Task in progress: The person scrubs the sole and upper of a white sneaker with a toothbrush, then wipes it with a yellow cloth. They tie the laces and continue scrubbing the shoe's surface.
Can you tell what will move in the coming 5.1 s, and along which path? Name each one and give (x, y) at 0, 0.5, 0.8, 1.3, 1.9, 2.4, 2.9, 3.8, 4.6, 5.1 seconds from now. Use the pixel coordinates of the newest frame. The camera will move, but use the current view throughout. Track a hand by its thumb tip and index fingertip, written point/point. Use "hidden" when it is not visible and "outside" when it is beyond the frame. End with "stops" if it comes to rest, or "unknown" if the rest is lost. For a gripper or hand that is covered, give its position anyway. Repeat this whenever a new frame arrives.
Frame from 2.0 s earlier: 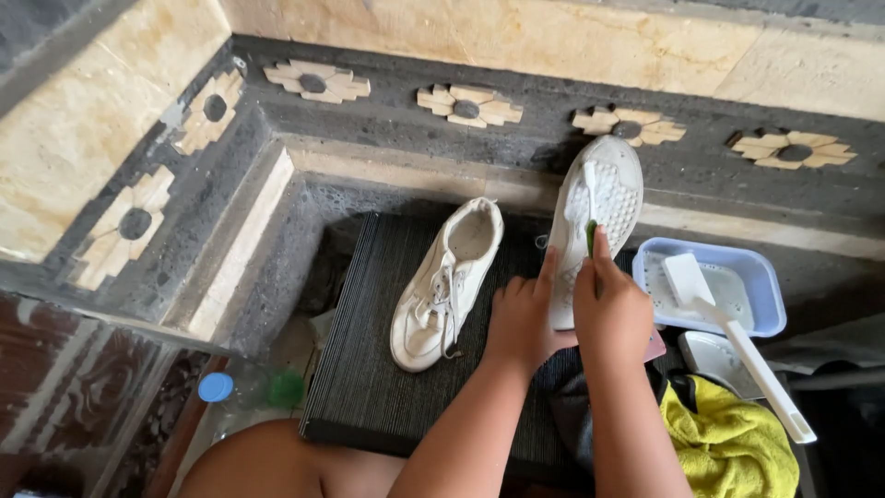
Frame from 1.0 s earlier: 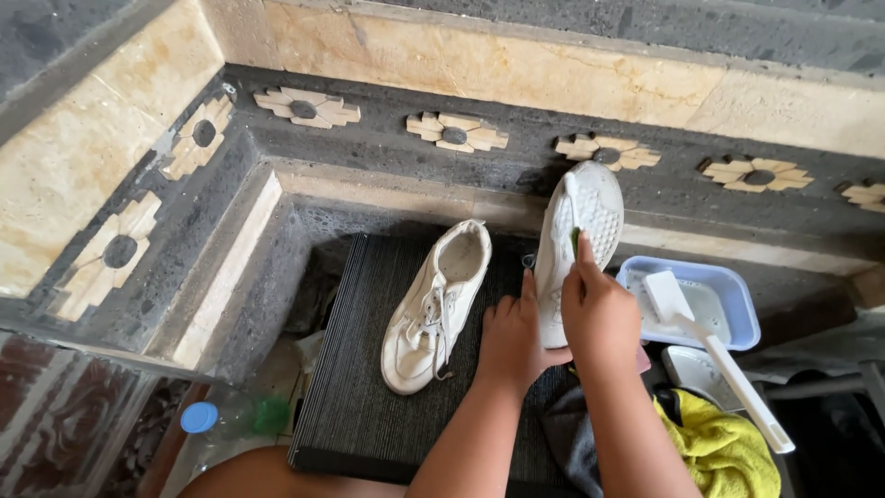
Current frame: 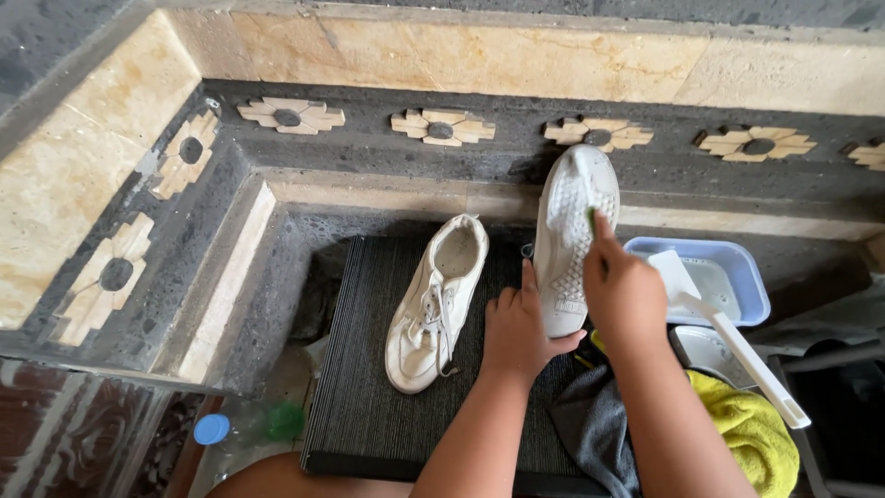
green and white toothbrush: (592, 212) (612, 208) (613, 229) (614, 257) (606, 233) (611, 237) (650, 306) (674, 303) (590, 292) (602, 285)
right hand: (585, 255)/(589, 221) (609, 250)/(615, 218) (612, 269)/(621, 237) (609, 297)/(624, 259) (596, 279)/(613, 237) (602, 296)/(618, 254) (655, 346)/(671, 308) (685, 340)/(677, 314) (598, 344)/(597, 326) (612, 337)/(613, 311)

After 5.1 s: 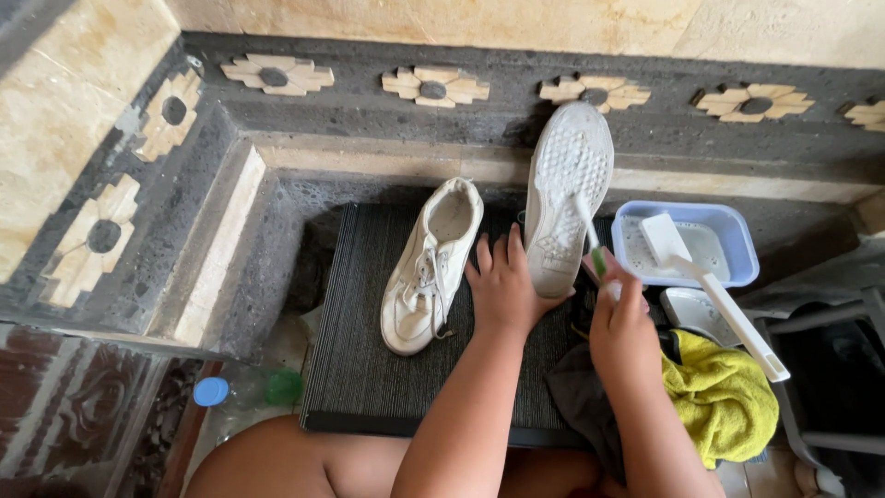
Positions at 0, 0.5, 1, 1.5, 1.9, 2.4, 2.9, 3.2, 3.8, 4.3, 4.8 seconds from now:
green and white toothbrush: (596, 250) (594, 248) (592, 253) (590, 257) (586, 274) (583, 274) (569, 280) (566, 268) (550, 288) (553, 281) (591, 269)
left hand: (573, 295)/(512, 226) (562, 299)/(510, 231) (559, 300)/(509, 230) (560, 300)/(508, 231) (564, 297)/(513, 228) (564, 296)/(513, 227) (566, 281)/(514, 227) (553, 305)/(516, 226) (550, 285)/(526, 232) (558, 293)/(531, 235) (567, 312)/(528, 230)
right hand: (605, 301)/(606, 275) (600, 296)/(605, 279) (600, 305)/(605, 252) (598, 312)/(602, 264) (599, 329)/(601, 280) (595, 323)/(595, 274) (572, 334)/(582, 287) (567, 326)/(578, 278) (555, 346)/(562, 293) (560, 337)/(567, 290) (597, 326)/(603, 276)

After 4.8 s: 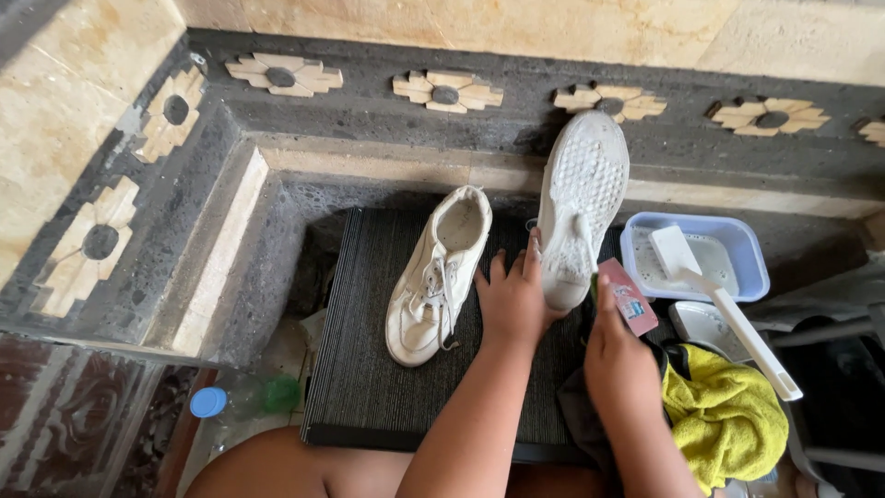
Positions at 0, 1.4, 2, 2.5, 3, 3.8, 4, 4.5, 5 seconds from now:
white sneaker: (581, 208) (573, 203) (570, 201) (572, 203) (574, 202) (564, 198) stops
green and white toothbrush: (593, 271) (571, 299) (557, 302) (578, 299) (590, 303) (585, 305) (588, 298) (548, 310) (552, 322)
left hand: (567, 314)/(531, 231) (563, 304)/(518, 238) (559, 306)/(517, 257) (566, 306)/(515, 255) (580, 305)/(516, 255) (572, 304)/(514, 258) (575, 299)/(519, 268) (567, 297)/(509, 274) (569, 295)/(513, 268)
right hand: (598, 328)/(605, 278) (594, 345)/(586, 303) (578, 350)/(570, 309) (598, 353)/(594, 311) (610, 357)/(607, 315) (614, 358)/(605, 318) (613, 349)/(610, 311) (590, 358)/(583, 357) (595, 365)/(590, 370)

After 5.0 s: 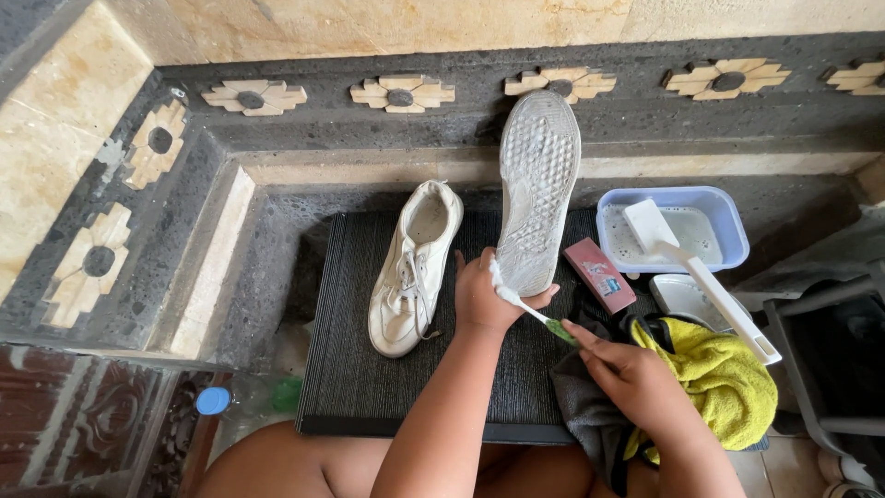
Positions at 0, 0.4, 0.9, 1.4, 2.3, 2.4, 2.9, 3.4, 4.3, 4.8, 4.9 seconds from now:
white sneaker: (536, 191) (538, 192) (531, 189) (533, 189) (535, 189) (534, 188) (540, 193) (541, 192) (547, 197) (552, 200) (553, 203)
green and white toothbrush: (542, 318) (583, 292) (579, 305) (558, 315) (547, 317) (551, 312) (550, 321) (575, 288) (587, 254) (602, 238) (568, 240)
left hand: (556, 291)/(499, 268) (556, 292)/(499, 264) (547, 290)/(497, 265) (555, 291)/(495, 273) (551, 290)/(493, 269) (548, 296)/(481, 247) (555, 290)/(506, 271) (552, 292)/(503, 271) (565, 299)/(509, 271) stops
right hand: (587, 359)/(584, 365) (615, 347)/(603, 317) (614, 348)/(597, 337) (599, 354)/(579, 326) (590, 353)/(573, 334) (590, 353)/(601, 370) (592, 359)/(579, 354) (597, 337)/(594, 296) (601, 309)/(600, 271) (620, 301)/(617, 266) (595, 286)/(586, 257)

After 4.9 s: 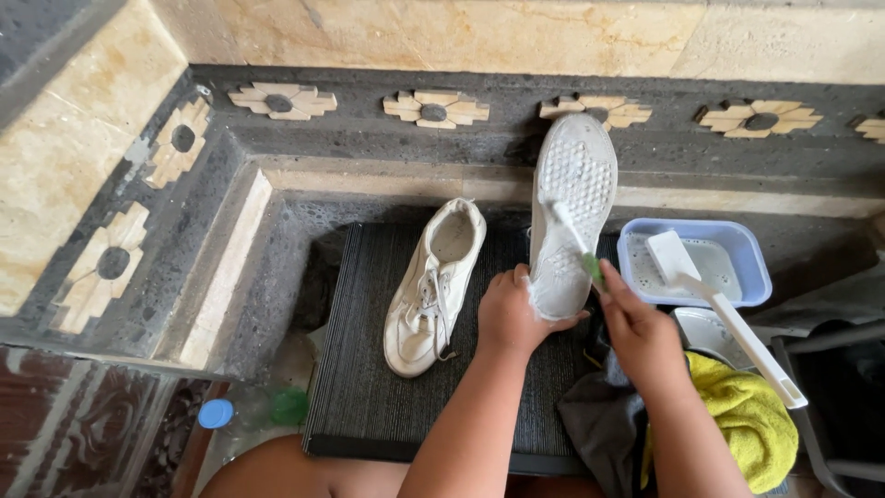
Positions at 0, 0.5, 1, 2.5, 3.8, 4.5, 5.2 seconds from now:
white sneaker: (571, 214) (569, 223) (571, 221) (568, 214) (566, 213) (546, 237) (553, 199)
green and white toothbrush: (584, 252) (580, 231) (591, 201) (594, 187) (577, 232) (591, 261) (598, 242)
left hand: (581, 316)/(527, 281) (570, 318)/(528, 282) (558, 315)/(529, 282) (553, 314)/(529, 282) (558, 309)/(526, 276) (553, 332)/(519, 294) (548, 293)/(520, 259)
right hand: (608, 299)/(601, 269) (605, 283)/(599, 251) (610, 249)/(605, 218) (607, 236)/(607, 200) (594, 280)/(593, 246) (592, 311)/(601, 279) (600, 298)/(604, 269)

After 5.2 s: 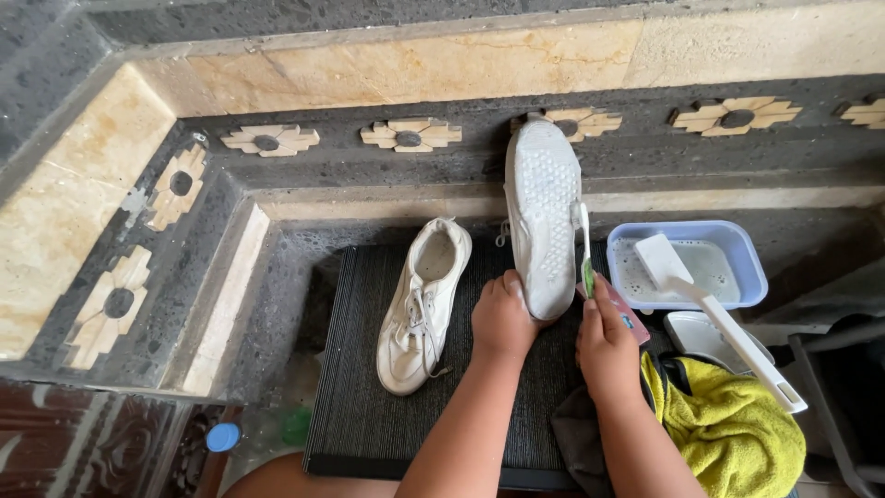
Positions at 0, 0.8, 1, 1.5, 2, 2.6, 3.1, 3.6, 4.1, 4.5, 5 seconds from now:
white sneaker: (542, 217) (533, 205) (520, 203) (508, 204) (507, 206) (517, 205) (520, 205) (522, 204) (550, 211) (546, 246) (538, 232)
green and white toothbrush: (586, 259) (584, 264) (568, 269) (519, 291) (531, 286) (542, 284) (543, 316) (558, 309) (591, 295) (616, 306) (584, 331)
left hand: (544, 311)/(513, 279) (516, 278)/(498, 262) (497, 274)/(484, 260) (485, 274)/(472, 255) (481, 280)/(463, 252) (492, 300)/(469, 253) (497, 293)/(472, 252) (507, 298)/(480, 249) (516, 298)/(507, 286) (510, 310)/(500, 305) (505, 297)/(497, 286)
right hand: (592, 315)/(595, 286) (600, 310)/(600, 280) (583, 306)/(590, 276) (550, 325)/(537, 296) (564, 318)/(561, 298) (574, 322)/(561, 285) (573, 353)/(563, 321) (586, 350)/(579, 314) (612, 337)/(612, 307) (636, 350)/(642, 334) (620, 349)/(618, 333)

